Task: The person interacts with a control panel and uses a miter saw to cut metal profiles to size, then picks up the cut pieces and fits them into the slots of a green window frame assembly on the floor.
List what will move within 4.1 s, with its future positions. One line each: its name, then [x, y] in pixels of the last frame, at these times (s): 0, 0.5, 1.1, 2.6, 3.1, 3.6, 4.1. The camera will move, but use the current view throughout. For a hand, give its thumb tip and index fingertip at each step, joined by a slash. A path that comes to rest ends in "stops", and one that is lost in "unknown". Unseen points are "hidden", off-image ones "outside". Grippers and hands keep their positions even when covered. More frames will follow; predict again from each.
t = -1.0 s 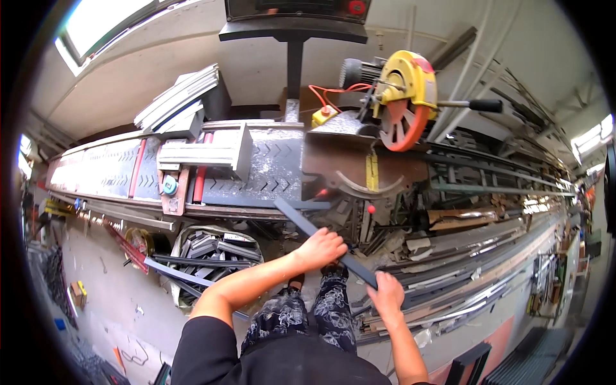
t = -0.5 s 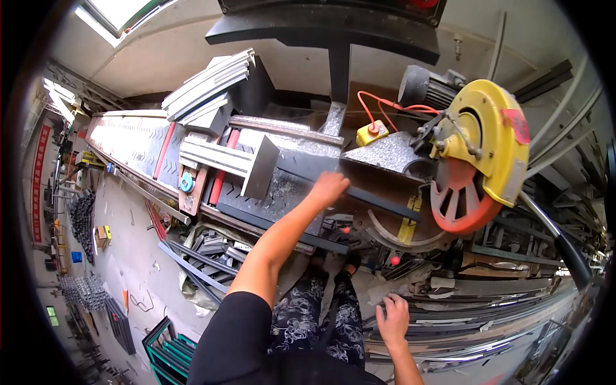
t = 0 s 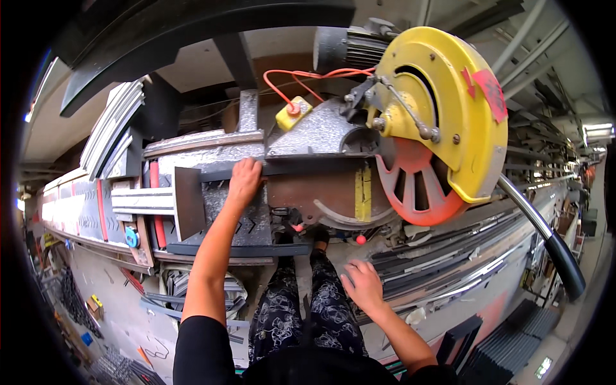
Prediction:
dark grey metal profile: [281, 167] [285, 162] [285, 161] [275, 159] [281, 152] [274, 181] [211, 310]
yellow miter saw head with handle: [438, 116] [438, 116] [424, 158] [377, 161] [370, 150] [429, 138] [445, 138]
left hand: [265, 179]/[260, 165] [266, 174]/[263, 159] [267, 173]/[264, 162] [255, 170]/[256, 157] [254, 166]/[253, 154] [258, 192]/[254, 186] [255, 354]/[245, 344]
right hand: [345, 276]/[346, 267] [559, 330]/[572, 327] [445, 312]/[466, 281] [389, 280]/[396, 281] [375, 269]/[383, 270] [487, 265]/[504, 255] [557, 141]/[571, 125]

